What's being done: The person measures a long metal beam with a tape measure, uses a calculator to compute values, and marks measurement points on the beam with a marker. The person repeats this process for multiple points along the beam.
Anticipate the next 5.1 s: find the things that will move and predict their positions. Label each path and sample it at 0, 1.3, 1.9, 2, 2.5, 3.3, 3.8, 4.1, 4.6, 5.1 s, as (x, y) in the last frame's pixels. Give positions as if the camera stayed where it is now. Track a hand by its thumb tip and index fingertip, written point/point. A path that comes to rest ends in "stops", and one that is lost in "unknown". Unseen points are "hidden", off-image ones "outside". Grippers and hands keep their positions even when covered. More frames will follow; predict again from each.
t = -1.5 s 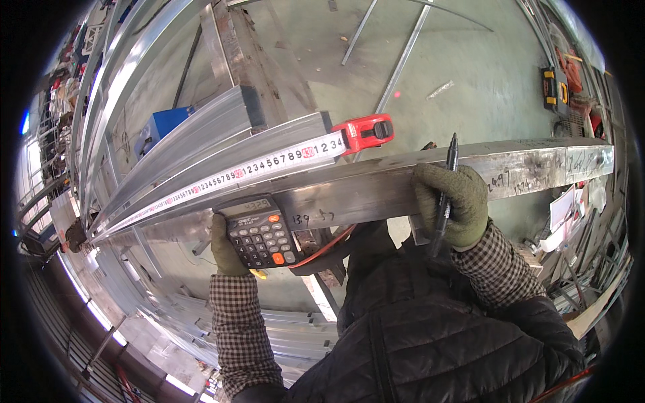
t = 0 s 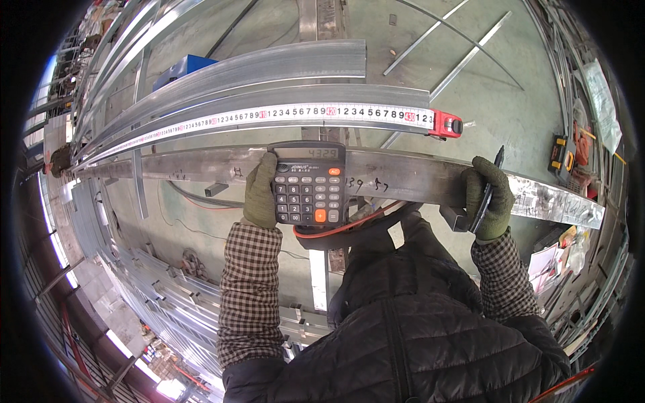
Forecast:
black calculator: (307, 186) (307, 185) (307, 185) (307, 186) (302, 185) (299, 191) stops
black marker pen: (488, 189) (487, 189) (488, 190) (487, 190) (490, 194) (456, 194) (453, 190) (453, 193) (450, 192) (445, 194)
left hand: (268, 153)/(289, 150) (267, 154)/(289, 150) (266, 154)/(288, 151) (267, 154)/(289, 152) (264, 153)/(288, 149) (260, 162)/(283, 153) (254, 165)/(281, 158) stops
right hand: (469, 178)/(476, 161) (469, 177)/(475, 161) (468, 178)/(476, 161) (468, 178)/(476, 162) (472, 181)/(478, 159) (429, 181)/(434, 158) (422, 166)/(426, 156) (423, 173)/(424, 153) (421, 174)/(422, 150) (418, 176)/(421, 156)

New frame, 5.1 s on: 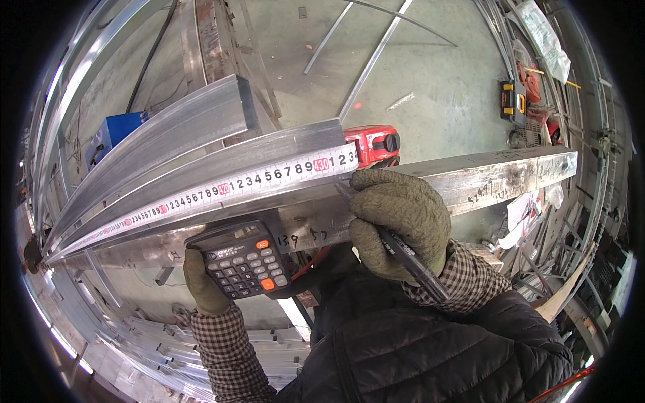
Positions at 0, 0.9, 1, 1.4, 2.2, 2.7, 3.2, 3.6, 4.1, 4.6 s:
black marker pen: (393, 241) (389, 241) (389, 241) (389, 239) (391, 235) (394, 238) (396, 238) (404, 252) stops
right hand: (356, 223)/(352, 205) (352, 218)/(351, 202) (353, 217)/(350, 203) (347, 219)/(351, 202) (345, 217)/(354, 196) (345, 219)/(354, 199) (351, 220)/(356, 204) (360, 236)/(362, 224) (349, 251)/(348, 226) (349, 248)/(348, 226)

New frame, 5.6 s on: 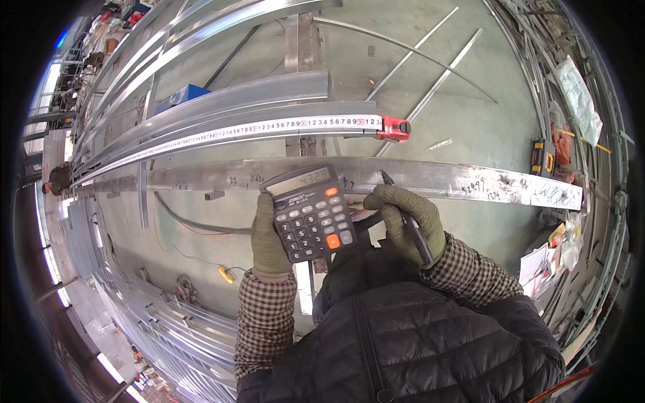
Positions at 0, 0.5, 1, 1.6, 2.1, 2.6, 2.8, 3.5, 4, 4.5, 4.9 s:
black calculator: (308, 213) (350, 224) (353, 225) (351, 225) (352, 228) (353, 227) (354, 227) (350, 207) (355, 207) (363, 211) (364, 217)
black marker pen: (408, 218) (430, 230) (435, 222) (430, 219) (425, 225) (410, 230) (417, 232) (424, 225) (420, 217) (415, 232) (423, 248)
left hand: (259, 194)/(291, 185) (300, 203)/(342, 191) (304, 204)/(352, 193) (299, 206)/(349, 191) (303, 206)/(350, 194) (306, 205)/(352, 194) (308, 204)/(351, 193) (306, 190)/(343, 182) (313, 187)/(347, 180) (320, 188)/(357, 180) (318, 194)/(360, 183)
right hand: (381, 208)/(375, 197) (410, 223)/(405, 207) (413, 217)/(412, 201) (407, 216)/(405, 197) (399, 223)/(399, 212) (387, 231)/(387, 221) (389, 232)/(392, 221) (401, 227)/(398, 215) (394, 220)/(395, 207) (387, 237)/(389, 226) (389, 258)/(396, 248)

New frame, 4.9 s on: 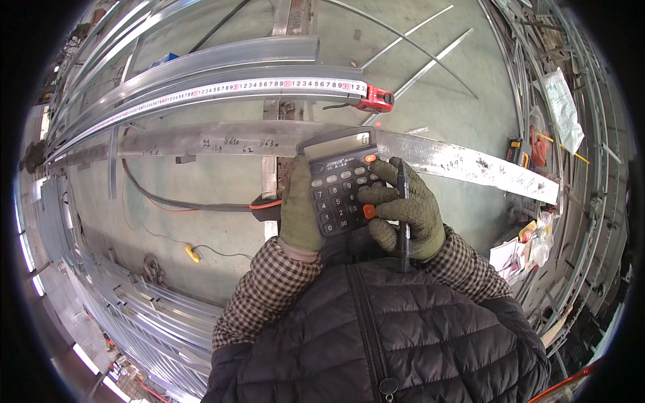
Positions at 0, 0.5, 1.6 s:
black calculator: (342, 182) (345, 182) (346, 167)
black marker pen: (404, 216) (376, 223) (377, 229)
right hand: (367, 225)/(377, 213) (349, 239)/(351, 227) (355, 250)/(353, 238)

